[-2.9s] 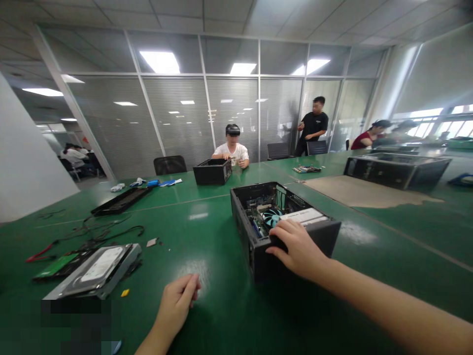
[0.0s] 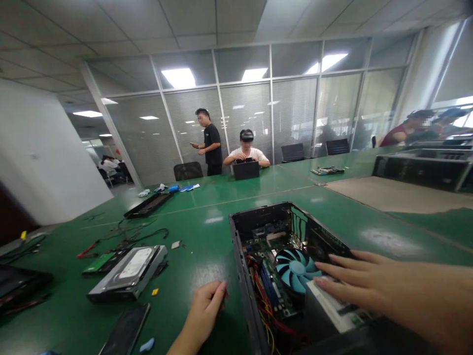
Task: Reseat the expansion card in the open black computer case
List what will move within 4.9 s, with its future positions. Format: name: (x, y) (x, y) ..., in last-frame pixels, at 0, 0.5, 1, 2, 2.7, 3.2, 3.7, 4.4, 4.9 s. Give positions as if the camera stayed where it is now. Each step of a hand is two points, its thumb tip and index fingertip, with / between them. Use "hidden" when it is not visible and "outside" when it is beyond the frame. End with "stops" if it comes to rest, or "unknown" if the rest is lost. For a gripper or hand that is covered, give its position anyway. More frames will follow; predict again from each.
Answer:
black computer case with blue fan: hidden (276, 261) (211, 200) (248, 174) stops
black computer case with black fan: (246, 170) (246, 170) (246, 170) (342, 213) (325, 306) (321, 305) stops
left hand: (227, 282)/(227, 304) (180, 281)/(193, 293) (216, 292)/(220, 308) (228, 288)/(227, 306) unknown

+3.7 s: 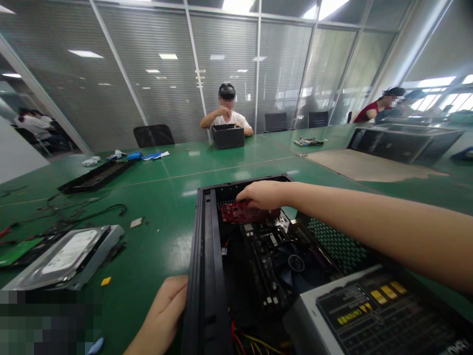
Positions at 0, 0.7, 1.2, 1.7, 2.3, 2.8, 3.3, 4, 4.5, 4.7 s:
black computer case with blue fan: (228, 136) (228, 136) (228, 136) (228, 136) (228, 136) (228, 136) (269, 165) (280, 205) (313, 269) (313, 269)
black computer case with black fan: (299, 274) (299, 274) (299, 274) (252, 181) (229, 134) stops
left hand: (192, 285)/(197, 301) (199, 292)/(197, 307) (195, 294)/(198, 315) (160, 289)/(171, 315) (164, 272)/(174, 287) (193, 271)/(192, 277) (197, 271)/(193, 283) (197, 268)/(198, 272) (204, 272)/(203, 282) (201, 272)/(199, 284)
right hand: (250, 207)/(238, 204) (258, 204)/(253, 203) (258, 212)/(255, 207) unknown

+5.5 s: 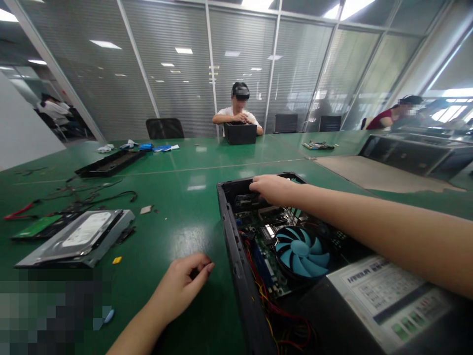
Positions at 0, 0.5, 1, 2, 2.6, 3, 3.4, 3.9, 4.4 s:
black computer case with blue fan: (314, 268) (314, 268) (314, 268) (293, 262) (201, 140) stops
black computer case with black fan: (240, 132) (240, 132) (240, 132) (240, 132) (240, 132) (240, 132) (240, 132) (300, 170) (304, 183)
left hand: (213, 266)/(209, 277) (215, 265)/(211, 276) (215, 266)/(210, 277) (183, 249)/(186, 257) (179, 249)/(183, 257) (196, 252)/(196, 263) (201, 254)/(199, 268) (200, 255)/(197, 269) (207, 257)/(203, 271)
right hand: (262, 196)/(256, 195) (263, 195)/(261, 195) (265, 197)/(260, 198) (345, 314)/(300, 263) (207, 201)/(202, 186) (267, 209)/(264, 191) (297, 191)/(297, 172) (298, 171)/(308, 163) (295, 184)/(310, 181)

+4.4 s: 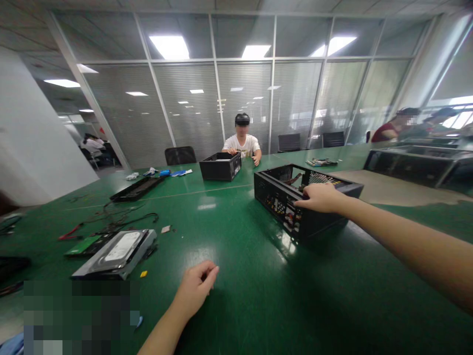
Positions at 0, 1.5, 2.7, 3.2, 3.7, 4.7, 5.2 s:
black computer case with blue fan: (220, 167) (220, 167) (220, 167) (220, 167) (220, 167) (301, 187) (300, 221)
black computer case with black fan: (305, 200) (305, 289) (305, 289) (305, 289) (264, 264) (241, 162) (241, 162)
red expansion card: hidden (263, 225) (267, 226) (274, 232) (274, 232) hidden hidden
left hand: (220, 268)/(217, 281) outside (217, 291)/(222, 288) (218, 308)/(226, 302) (170, 257)/(179, 273) (200, 262)/(201, 286) (208, 259)/(211, 271)
right hand: (293, 202)/(308, 199) (274, 223)/(268, 222) (275, 221)/(273, 224) unknown

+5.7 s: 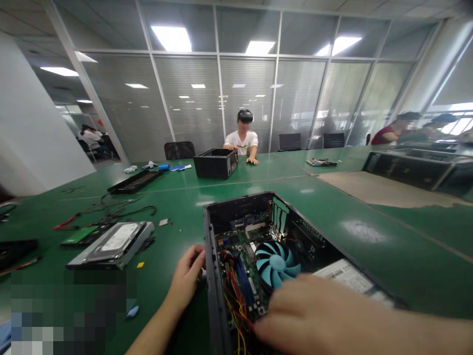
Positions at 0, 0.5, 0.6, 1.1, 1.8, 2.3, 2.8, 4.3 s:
black computer case with blue fan: (292, 278) (287, 277) (287, 277) (287, 277) (287, 277) (287, 277) (279, 271) (207, 173)
dark expansion card: (251, 224) (246, 223) (247, 223) (240, 215) (239, 218) (246, 224) (248, 226) hidden
right hand: outside/(264, 339) (251, 223)/(248, 219) (249, 217)/(249, 219) (249, 214)/(246, 213) (249, 215)/(246, 214) (248, 219)/(248, 219) (325, 326)/(277, 304) unknown

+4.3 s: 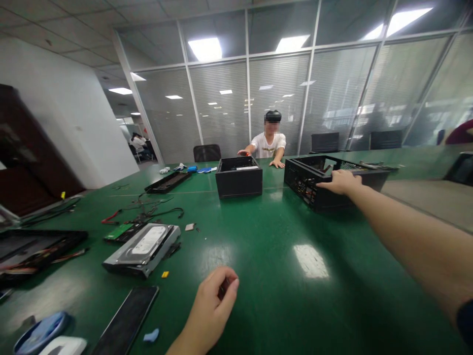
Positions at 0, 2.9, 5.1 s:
left hand: (237, 281)/(238, 289) (258, 317)/(251, 308) (241, 299)/(246, 300)

